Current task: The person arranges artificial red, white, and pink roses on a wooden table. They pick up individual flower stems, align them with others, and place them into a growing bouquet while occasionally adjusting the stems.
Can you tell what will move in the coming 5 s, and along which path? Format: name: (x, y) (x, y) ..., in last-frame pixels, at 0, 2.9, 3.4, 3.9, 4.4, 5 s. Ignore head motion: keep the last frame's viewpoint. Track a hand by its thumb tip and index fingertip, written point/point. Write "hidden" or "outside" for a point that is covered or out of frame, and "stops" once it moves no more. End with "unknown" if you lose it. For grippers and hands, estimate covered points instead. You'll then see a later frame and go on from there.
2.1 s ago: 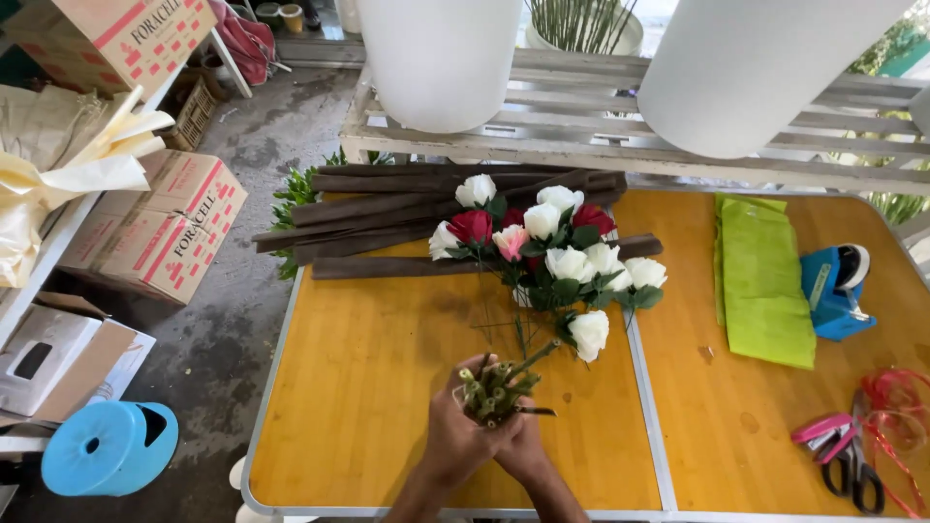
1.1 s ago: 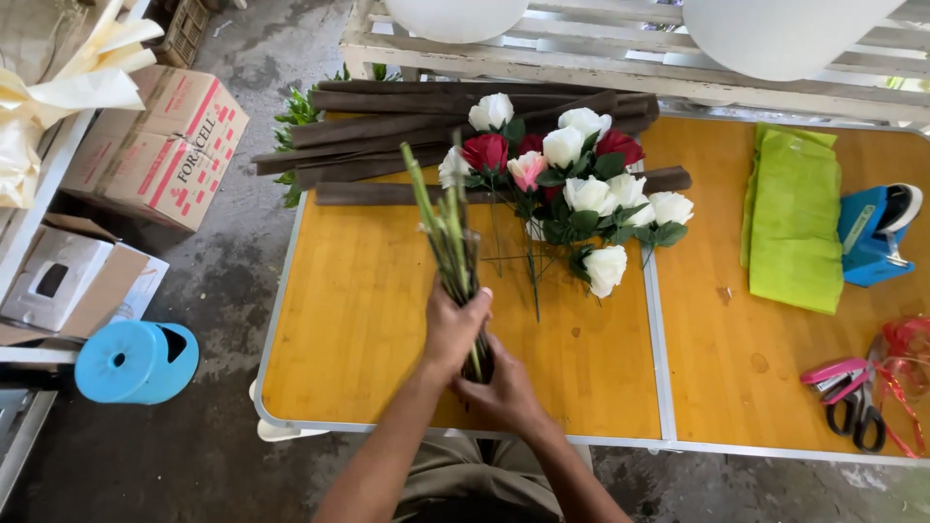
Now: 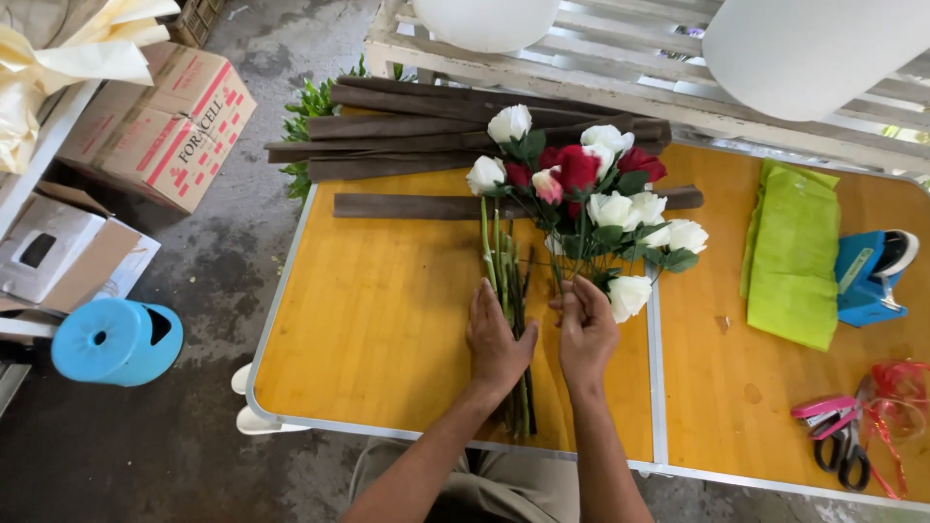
bundle of cut stems: (510, 308) (504, 329) stops
red artificial rose: (577, 174) (420, 234) (384, 234) (395, 230) (385, 232) (396, 229)
long green stem: hidden (486, 284) (486, 284) (492, 282) (560, 302) (551, 313)
left hand: (535, 321)/(484, 278) (453, 323)/(459, 318) (436, 317)/(442, 311) (440, 317)/(446, 310) (433, 317)/(441, 310) (441, 322)/(447, 316)
right hand: (572, 298)/(578, 281) (570, 521)/outside (482, 316)/(496, 299) (495, 316)/(505, 315) (568, 296)/(555, 291) (554, 345)/(553, 329)

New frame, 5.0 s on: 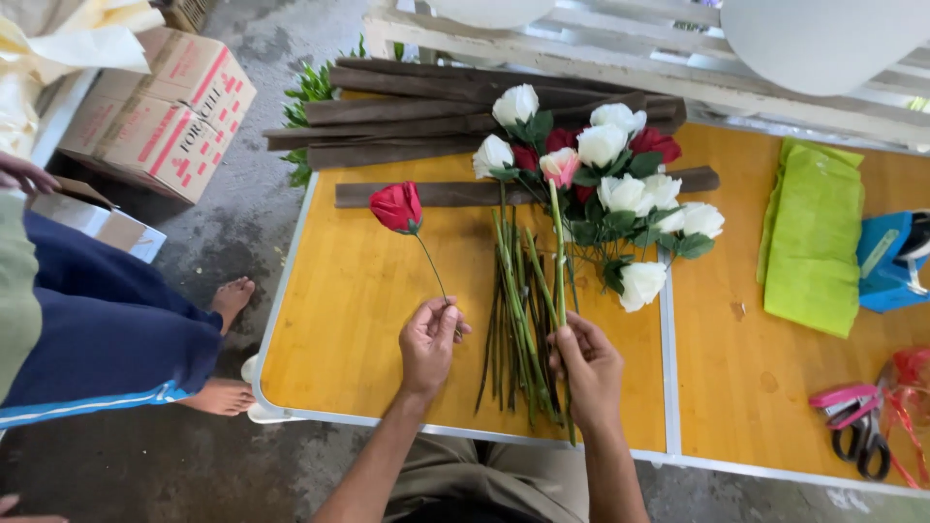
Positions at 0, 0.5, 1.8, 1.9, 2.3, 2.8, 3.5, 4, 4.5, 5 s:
red artificial rose: (401, 214) (322, 203) (178, 256) (191, 252) (222, 278) (239, 282) (240, 263) (235, 151) (267, 134) (315, 108)
long green stem: (561, 298) (531, 321) (570, 326) (616, 327) (598, 350) (627, 348) (597, 361) (526, 364) (521, 367) (520, 374)
left hand: (449, 308)/(454, 302) (453, 317)/(458, 302) (406, 310)/(408, 296) (409, 313)/(409, 301) (423, 337)/(424, 328) (431, 350)/(436, 341) (416, 329)/(422, 316) (457, 290)/(465, 265) (465, 294)/(474, 269) (474, 297)/(482, 269)
right hand: (564, 331)/(563, 315) (553, 377)/(552, 356) (580, 381)/(579, 360) (603, 367)/(624, 333) (630, 330)/(628, 312) (639, 354)/(642, 324) (622, 396)/(632, 366) (542, 415)/(532, 391) (534, 415)/(531, 391) (533, 417)/(529, 398)

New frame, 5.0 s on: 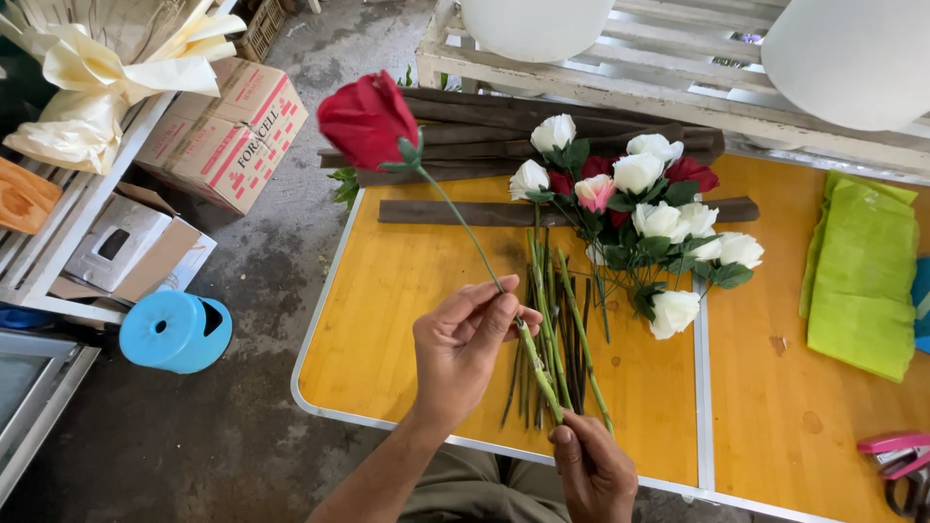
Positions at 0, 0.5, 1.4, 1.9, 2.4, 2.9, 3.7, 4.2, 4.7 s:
red artificial rose: (381, 134) (444, 164) (396, 210) (394, 221) (785, 230) (717, 325) (676, 286) (726, 328) (734, 352)
long green stem: (548, 392) (542, 406) (528, 405) (522, 409) (551, 367) (534, 430) (543, 407) hidden hidden
left hand: (510, 309)/(519, 284) (517, 323)/(524, 313) (483, 321)/(485, 330) (487, 330)/(498, 333) (561, 373)/(583, 347) (556, 432)/(554, 419) (562, 409)/(566, 409) (551, 424)/(551, 435) (546, 438)/(542, 449)
right hand: (559, 435)/(556, 417) (554, 451)/(553, 435) (549, 449)/(553, 432) (533, 447)/(533, 430) (610, 372)/(590, 347) (601, 398)/(594, 408) (584, 384)/(583, 378) (583, 404)/(582, 408) (580, 416)/(576, 421)

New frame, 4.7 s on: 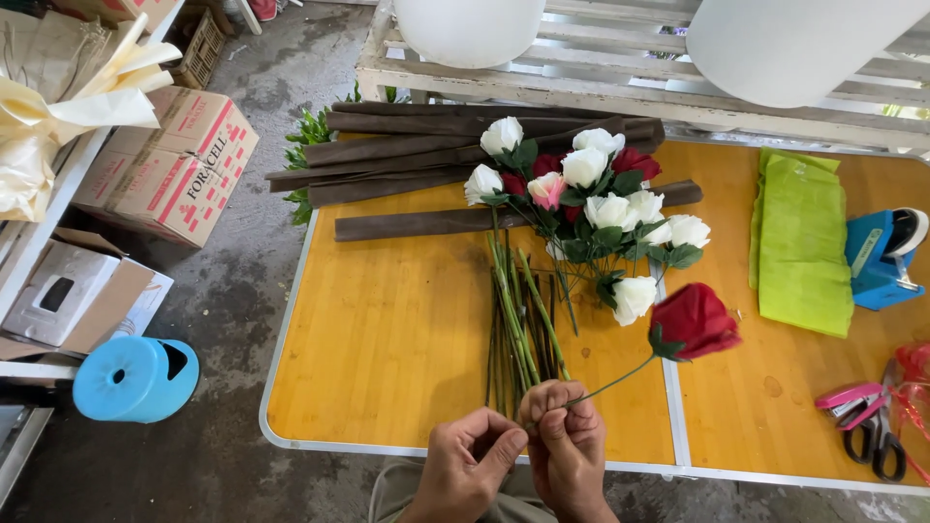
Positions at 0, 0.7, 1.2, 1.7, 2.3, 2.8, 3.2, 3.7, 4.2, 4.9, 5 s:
red artificial rose: (689, 327) (659, 313) (662, 377) (637, 375) (672, 371) (659, 362) (665, 358) (695, 353) (673, 318) (645, 217) (600, 199)
long green stem: hidden (386, 472) (351, 423) (352, 431) (356, 385) (360, 408) (372, 376) (377, 372) (367, 377) (458, 376) (431, 455)
left hand: (524, 435)/(521, 447) (518, 403)/(518, 407) (514, 413)/(512, 403) (505, 410)/(508, 400) (512, 385)/(509, 376) (518, 392)/(516, 390) (512, 374)/(516, 348) (515, 373)/(511, 355) (523, 374)/(521, 370) (503, 355)/(507, 365) (508, 362)/(530, 356)
right hand: (552, 409)/(550, 414) (540, 393)/(534, 383) (553, 406)/(537, 403) (542, 403)/(522, 401) (551, 384)/(540, 377) (559, 386)/(541, 387) (552, 365)/(542, 358) (565, 363)/(555, 358) (576, 376)/(560, 374) (579, 344)/(577, 339) (567, 331)/(555, 317)

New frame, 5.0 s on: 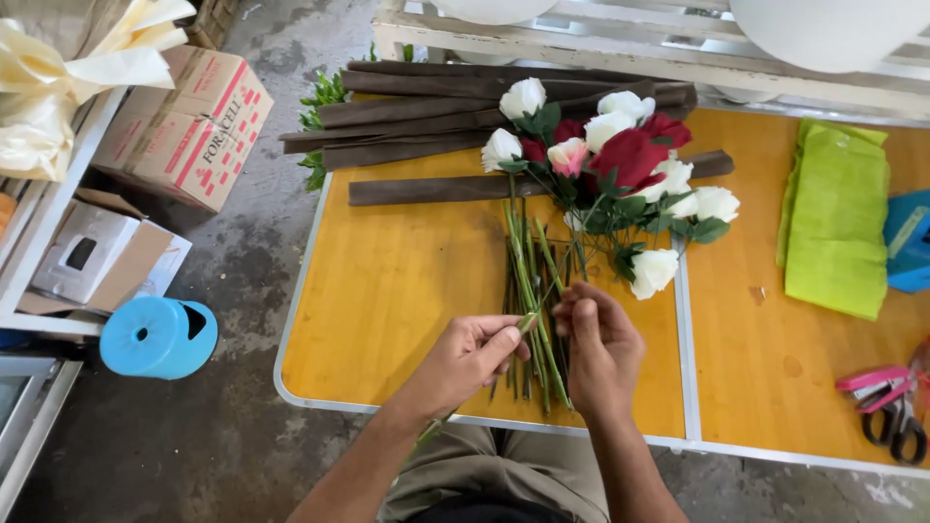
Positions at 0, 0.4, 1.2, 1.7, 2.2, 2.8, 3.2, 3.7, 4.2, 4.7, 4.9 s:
red artificial rose: (625, 166) (647, 221) (615, 214) (658, 248) (632, 231) (609, 215) (652, 274) (647, 264) (642, 260) (513, 130) (445, 110)
long green stem: (439, 421) (490, 367) (476, 369) (411, 430) (414, 424) (406, 423) (417, 422) (403, 419) (399, 420) (417, 395) (435, 360)
left hand: (520, 332)/(543, 327) (515, 348)/(532, 340) (519, 348)/(522, 339) (514, 348)/(517, 332) (514, 349)/(514, 334) (514, 338)/(515, 339) (521, 357)/(513, 365) (526, 359)/(516, 362) (509, 364)/(504, 367) (450, 294)/(455, 277) (437, 262)/(437, 246)
right hand: (582, 303)/(571, 289) (546, 308)/(548, 306) (531, 322)/(535, 326) (536, 319)/(535, 318) (534, 316)/(540, 323) (529, 316)/(534, 321) (532, 340)/(534, 346) (546, 340)/(543, 339) (524, 340)/(523, 349) (540, 326)/(538, 310) (547, 334)/(548, 321)

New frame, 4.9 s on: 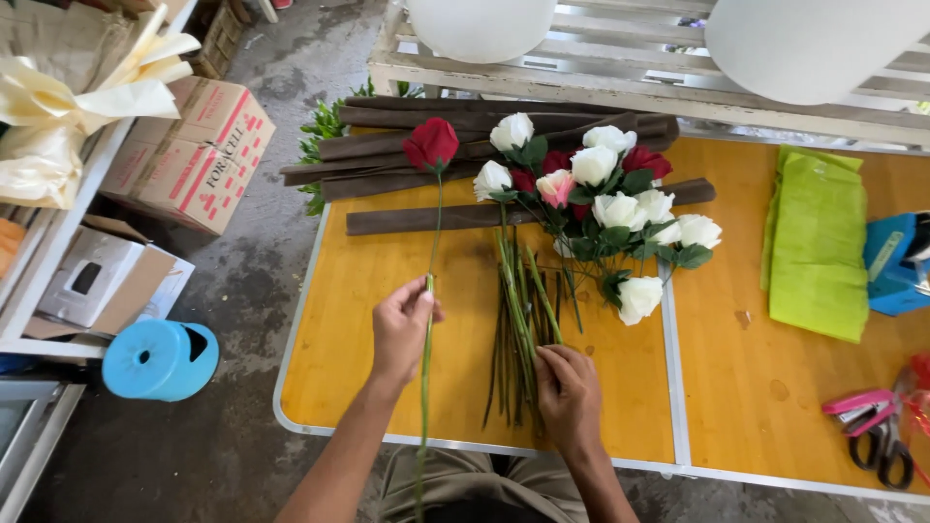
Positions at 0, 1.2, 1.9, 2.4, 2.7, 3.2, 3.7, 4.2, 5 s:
red artificial rose: (433, 151) (399, 137) (408, 142) stops
long green stem: (426, 389) (431, 338) (443, 339) stops
long green stem: (555, 327) (533, 323) (547, 297) (602, 299) (581, 297) (609, 306) (637, 309) (639, 308) (662, 301)
white artificial rose with leaves: (513, 137) (513, 137) (513, 137) (513, 137) (513, 137) (513, 137) (517, 139) (475, 143) (523, 106)
left hand: (427, 293)/(428, 277) (415, 238)/(408, 228) (465, 281)/(465, 271) (510, 246)/(511, 239) (555, 299)/(548, 286) (509, 239)/(516, 240) (553, 217)/(550, 232) (540, 219)/(546, 229) (553, 201)/(562, 184)
right hand: (534, 362)/(535, 348) (533, 360)/(529, 347) (551, 363)/(550, 347) (579, 371)/(587, 352) (561, 364)/(566, 350) (594, 373)/(596, 356) (607, 377)/(607, 358) (600, 374)/(609, 357) (613, 374)/(607, 357)

